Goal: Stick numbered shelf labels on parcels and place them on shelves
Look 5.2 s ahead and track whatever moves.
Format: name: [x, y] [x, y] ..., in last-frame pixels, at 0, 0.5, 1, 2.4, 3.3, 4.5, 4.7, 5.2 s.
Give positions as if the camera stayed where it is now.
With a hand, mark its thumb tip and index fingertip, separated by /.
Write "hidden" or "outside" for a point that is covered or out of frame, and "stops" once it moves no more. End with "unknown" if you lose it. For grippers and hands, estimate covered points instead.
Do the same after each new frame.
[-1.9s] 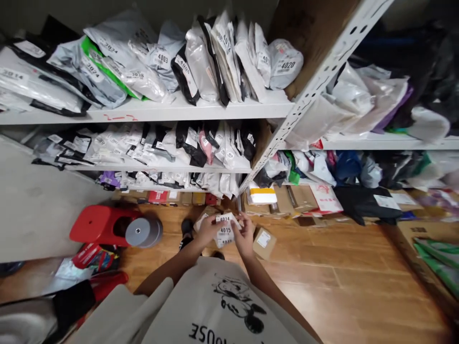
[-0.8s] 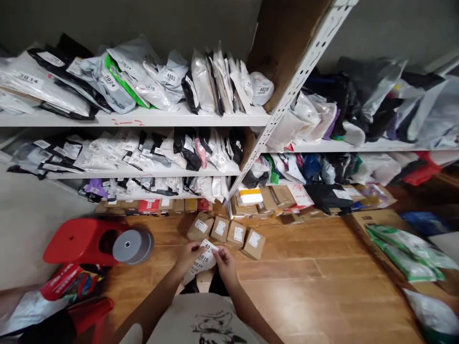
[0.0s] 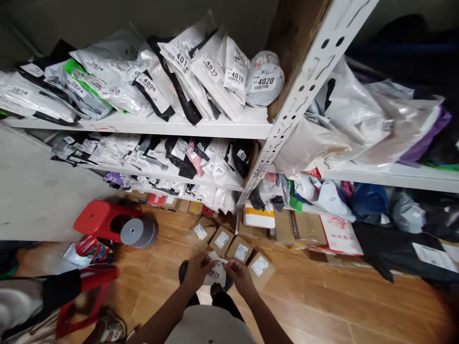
strip of numbered labels: [215, 273] [214, 252] [219, 229] [236, 223] [237, 225] [220, 216] [217, 219] [216, 219]
left hand: [214, 260]/[209, 266] [214, 244]/[209, 249] unknown
right hand: [224, 263]/[228, 268] [220, 245]/[222, 250] [230, 225]/[231, 228] [235, 206]/[239, 207] [236, 209]/[239, 208] [224, 209]/[223, 208] [226, 205]/[226, 204] [224, 207]/[222, 205]

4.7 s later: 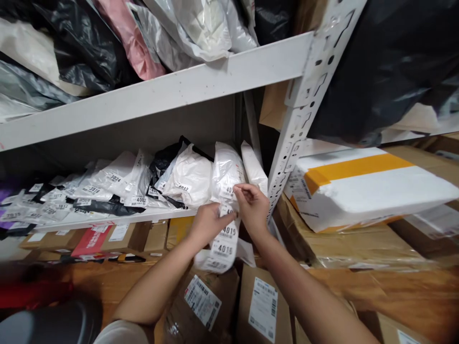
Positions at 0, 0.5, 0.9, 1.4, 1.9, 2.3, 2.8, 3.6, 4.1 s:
strip of numbered labels: [224, 241] [220, 240] [261, 227] [261, 212] [257, 208] [259, 206] stops
number sticker 4014: [230, 190] [230, 187] [235, 187] [244, 187] [244, 187] hidden hidden hidden hidden
number sticker 4015: hidden [223, 235] [266, 215] [262, 201] [256, 198] [257, 195] stops
number sticker 4016: [223, 249] [213, 253] [261, 231] [261, 214] [255, 211] [258, 209] stops
left hand: [234, 213]/[226, 220] [234, 214]/[220, 223] [258, 189]/[270, 178] [263, 172]/[256, 180] [261, 178]/[258, 179] [259, 174]/[251, 177] [256, 175]/[252, 176] [250, 176]/[248, 179] [250, 175]/[251, 178]
right hand: [236, 189]/[235, 188] [232, 196]/[227, 196] [267, 203]/[264, 199] [266, 188]/[259, 185] [261, 184]/[255, 191] [262, 181]/[255, 193] [263, 181]/[261, 197] stops

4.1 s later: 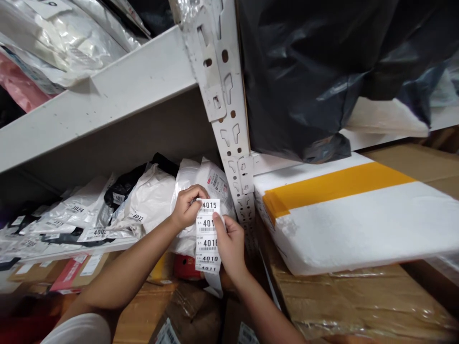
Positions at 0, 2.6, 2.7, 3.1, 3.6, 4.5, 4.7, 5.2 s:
strip of numbered labels: [209, 240] outside outside outside outside outside outside outside
number sticker 4015: [208, 226] hidden hidden outside outside hidden hidden hidden
number sticker 4016: [209, 244] hidden hidden outside outside hidden hidden outside
left hand: [202, 201]/[204, 205] outside outside outside outside outside outside outside
right hand: [214, 214]/[218, 232] outside outside outside outside outside outside outside

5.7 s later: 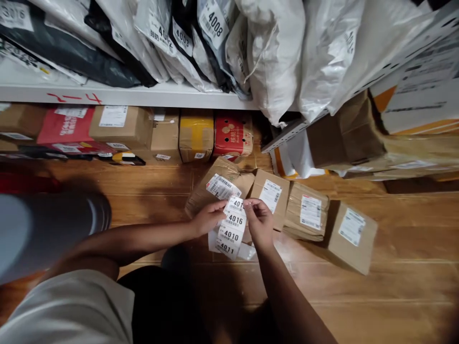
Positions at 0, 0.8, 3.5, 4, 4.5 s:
strip of numbered labels: [232, 230] [224, 208] hidden hidden hidden
number sticker 4015: [236, 204] [219, 171] hidden hidden hidden
number sticker 4016: [235, 221] [221, 184] hidden hidden hidden
left hand: [230, 219]/[239, 208] [220, 185]/[220, 180] unknown
right hand: [245, 202]/[245, 203] [225, 236]/[222, 236] unknown

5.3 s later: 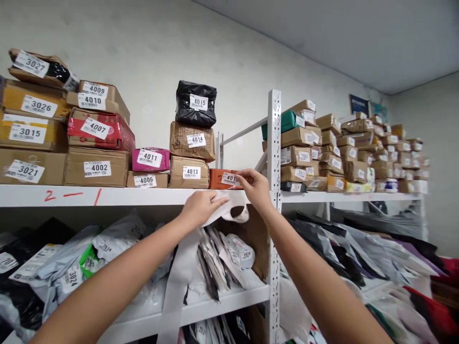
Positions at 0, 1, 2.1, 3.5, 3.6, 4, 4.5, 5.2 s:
strip of numbered labels: [208, 212] [233, 214] [232, 259] hidden hidden outside outside [80, 242]
flat orange box: [226, 179] [235, 179] [254, 187] [230, 181] [232, 182] stops
number sticker 4016: [230, 179] [235, 178] [254, 207] [231, 180] stops
left hand: [228, 196]/[211, 207] [224, 193]/[228, 169] [227, 211]/[241, 194] unknown
right hand: [235, 177]/[235, 178] [231, 187]/[245, 171] [259, 214]/[278, 197] [229, 191]/[243, 169] [226, 190]/[244, 165] [147, 194]/[167, 174] [128, 182]/[171, 166] [136, 181]/[173, 158]

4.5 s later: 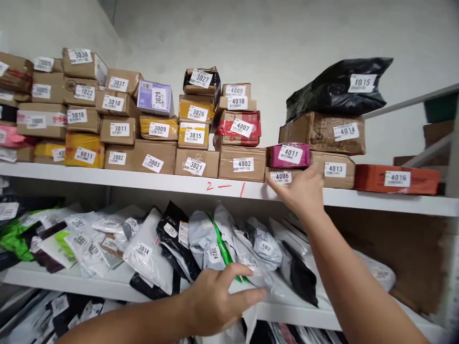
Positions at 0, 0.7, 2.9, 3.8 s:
strip of numbered labels: [247, 317] [261, 229] [112, 135] [140, 101]
small magenta box: [288, 155] [287, 153] outside [163, 68]
flat brown cardboard box 4006: [284, 177] [280, 175] hidden [238, 74]
left hand: [235, 299]/[262, 289] [251, 204]/[268, 190] [124, 51]/outside [150, 82]/[158, 45]
right hand: [265, 176]/[311, 159] [264, 174]/[311, 150] unknown

